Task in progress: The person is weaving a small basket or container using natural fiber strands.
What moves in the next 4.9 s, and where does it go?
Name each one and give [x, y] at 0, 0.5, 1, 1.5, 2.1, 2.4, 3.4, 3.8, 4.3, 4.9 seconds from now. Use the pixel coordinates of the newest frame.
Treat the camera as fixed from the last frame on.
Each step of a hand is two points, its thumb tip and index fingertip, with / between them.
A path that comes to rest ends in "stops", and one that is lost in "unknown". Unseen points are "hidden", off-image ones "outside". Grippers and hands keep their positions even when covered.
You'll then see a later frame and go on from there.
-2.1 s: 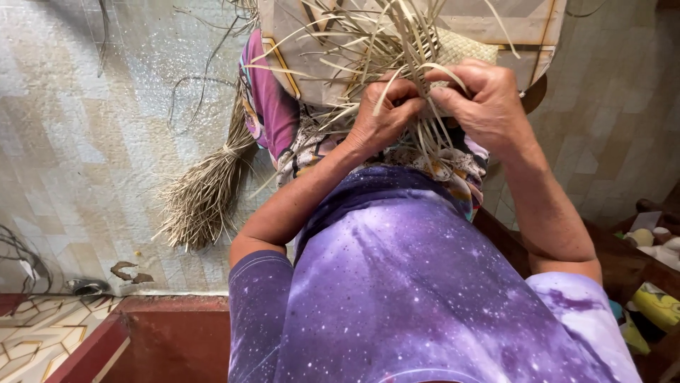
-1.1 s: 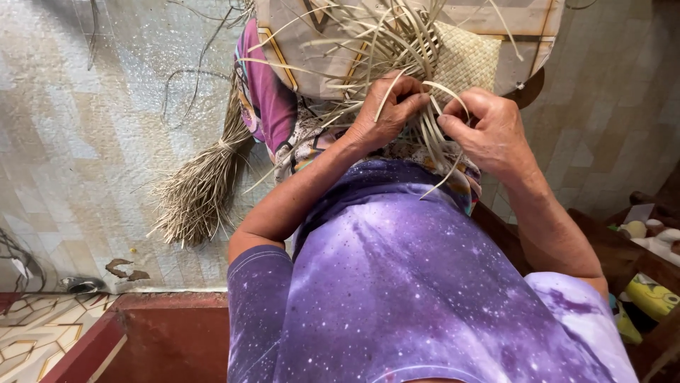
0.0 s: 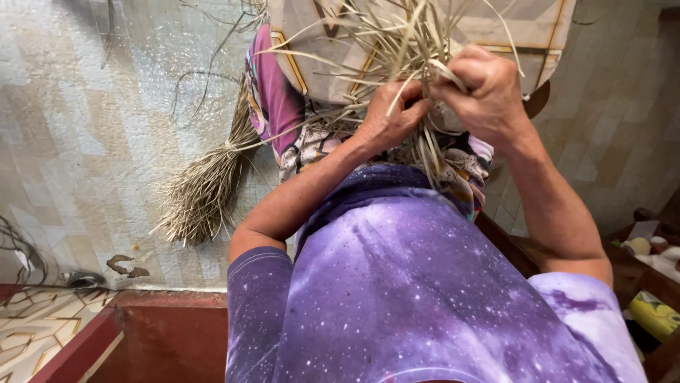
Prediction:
partly woven straw basket with loose strands: [438, 55] [461, 67] [450, 62] [455, 62] [440, 51] [435, 50] [453, 72] [456, 71] [465, 67] [462, 62]
left hand: [428, 100]/[418, 111] [445, 82]/[431, 93] [431, 89]/[416, 91] [436, 89]/[421, 107] [436, 86]/[427, 84] [430, 91]/[425, 94] [438, 78]/[427, 98] [411, 76]/[418, 89] [420, 116]/[422, 110] [422, 86]/[416, 74]
right hand: [433, 82]/[444, 92] [678, 128]/[524, 153] [461, 93]/[474, 81] [465, 90]/[478, 81] [430, 88]/[424, 84] [437, 85]/[428, 86] [463, 89]/[474, 42] [475, 115]/[498, 47] [481, 114]/[502, 46] [476, 111]/[495, 44]

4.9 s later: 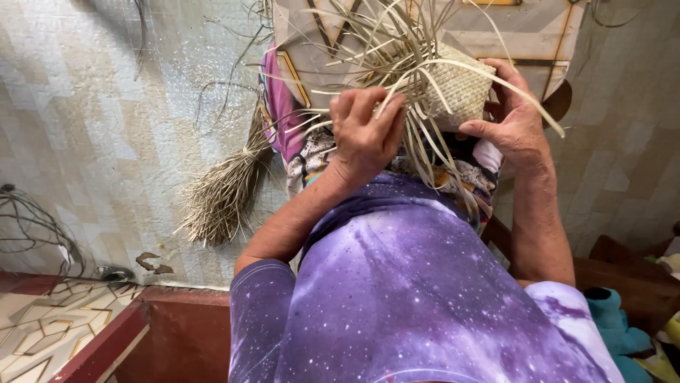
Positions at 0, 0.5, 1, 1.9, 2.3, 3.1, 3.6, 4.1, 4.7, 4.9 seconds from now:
left hand: [406, 106]/[400, 95] [425, 111]/[421, 105] [430, 119]/[426, 120] [434, 112]/[430, 107] [439, 113]/[436, 107] [442, 118]/[440, 114] [401, 134]/[442, 104] [415, 100]/[393, 103] [406, 110]/[408, 111] [404, 113]/[408, 118]
right hand: [461, 130]/[481, 64] [484, 114]/[505, 78] [430, 119]/[432, 116] [442, 122]/[449, 120] [482, 135]/[485, 146] [448, 149]/[450, 152] [496, 171]/[506, 185] [463, 127]/[492, 54] [447, 124]/[482, 61] [448, 127]/[470, 71]

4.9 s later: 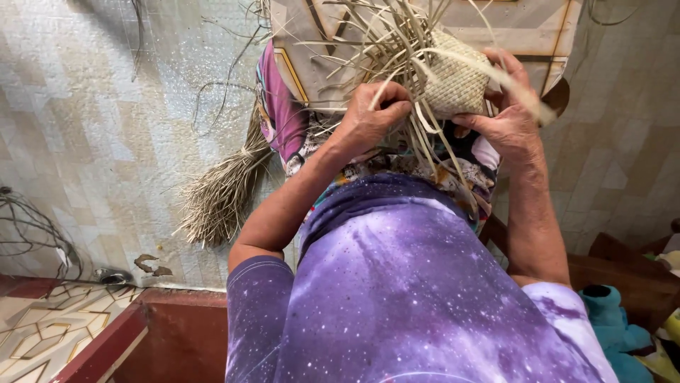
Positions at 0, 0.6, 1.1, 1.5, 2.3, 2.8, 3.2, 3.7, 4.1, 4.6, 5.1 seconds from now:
partly woven straw basket with loose strands: [444, 74] [451, 78] [442, 67] [446, 75] [445, 73] [444, 68] [445, 75] [449, 80] [440, 77] [432, 90] [426, 74]
left hand: [407, 106]/[411, 111] [413, 107]/[420, 110] [412, 108]/[419, 110] [420, 112]/[425, 114] [420, 111]/[420, 113] [417, 107]/[423, 106] [423, 105]/[413, 116] [426, 114]/[419, 120] [423, 110]/[416, 112] [415, 113]/[405, 124] [422, 106]/[424, 108]
right hand: [451, 119]/[474, 63] [425, 148]/[418, 147] [418, 94]/[412, 97] [422, 131]/[419, 129] [439, 119]/[419, 99] [433, 100]/[419, 93] [425, 126]/[421, 127] [428, 133]/[434, 127] [438, 140]/[430, 137] [449, 88]/[434, 75] [408, 111]/[415, 104]

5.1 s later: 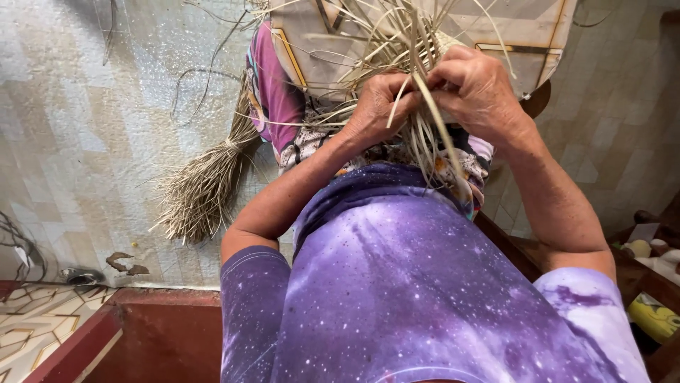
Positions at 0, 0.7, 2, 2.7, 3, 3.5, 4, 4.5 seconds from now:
partly woven straw basket with loose strands: [436, 60] [445, 80] [454, 62] [464, 50] [463, 52] [458, 40] [461, 45] [462, 61]
left hand: [430, 93]/[431, 96] [423, 97]/[419, 100] [430, 81]/[419, 80] [445, 82]/[428, 73] [447, 81]/[438, 75] [434, 86]/[432, 78] [430, 68]/[410, 88] [430, 83]/[420, 92]
right hand: [416, 97]/[424, 90] [457, 102]/[487, 43] unknown

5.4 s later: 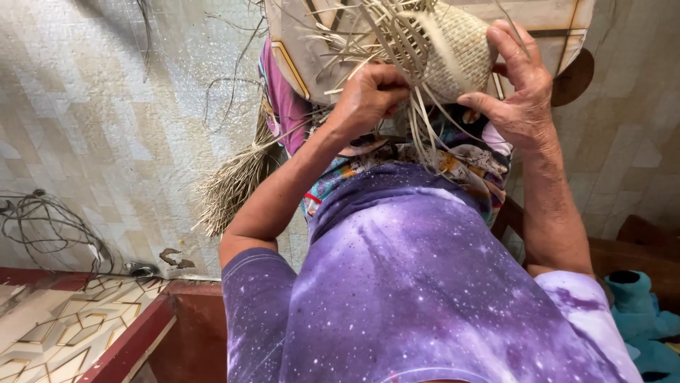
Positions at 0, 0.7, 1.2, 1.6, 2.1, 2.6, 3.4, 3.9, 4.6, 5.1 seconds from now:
partly woven straw basket with loose strands: [446, 51] [450, 49] [451, 63] [451, 69] [449, 63] [445, 55] [457, 75] [449, 68] [448, 64] [448, 58]
left hand: [410, 91]/[410, 98] [422, 95]/[433, 83] [420, 95]/[424, 98] [421, 101]/[425, 102] [419, 102]/[421, 103] [428, 100]/[431, 95] [431, 104]/[425, 109] [427, 107]/[428, 113] [428, 103]/[431, 99] [426, 83]/[423, 84]
right hand: [459, 96]/[493, 31] [416, 90]/[423, 76] [421, 116]/[418, 112] [430, 119]/[428, 122] [435, 104]/[412, 91] [424, 95]/[419, 88] [437, 127]/[439, 120] [445, 103]/[426, 89] [430, 101]/[431, 93] [417, 122]/[433, 113]

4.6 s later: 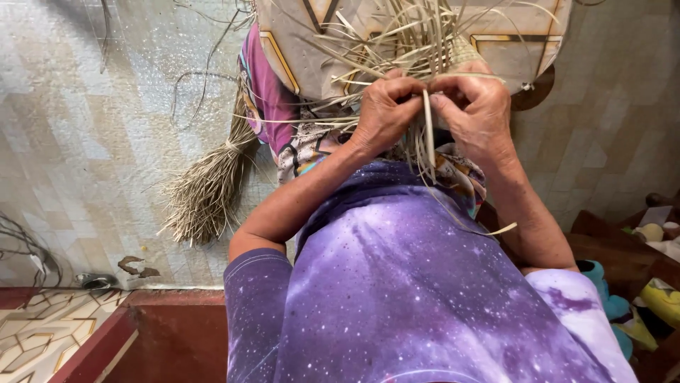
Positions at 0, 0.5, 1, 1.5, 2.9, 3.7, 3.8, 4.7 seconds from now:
partly woven straw basket with loose strands: [448, 60] [451, 54] [456, 46] [457, 39] [467, 43] [455, 71] [454, 73] [460, 75]
left hand: [426, 99]/[429, 95] [428, 78]/[425, 79] [431, 63]/[412, 62] [431, 69]/[421, 64] [364, 89]/[373, 77] [425, 78]/[406, 78] [423, 78]/[406, 80] [431, 78]/[415, 92]
right hand: [431, 96]/[433, 88] [417, 117]/[433, 109] [421, 105]/[422, 106] [437, 99]/[438, 94] [470, 87]/[500, 24] [459, 95]/[492, 43] [460, 95]/[494, 44] [453, 142]/[452, 144]

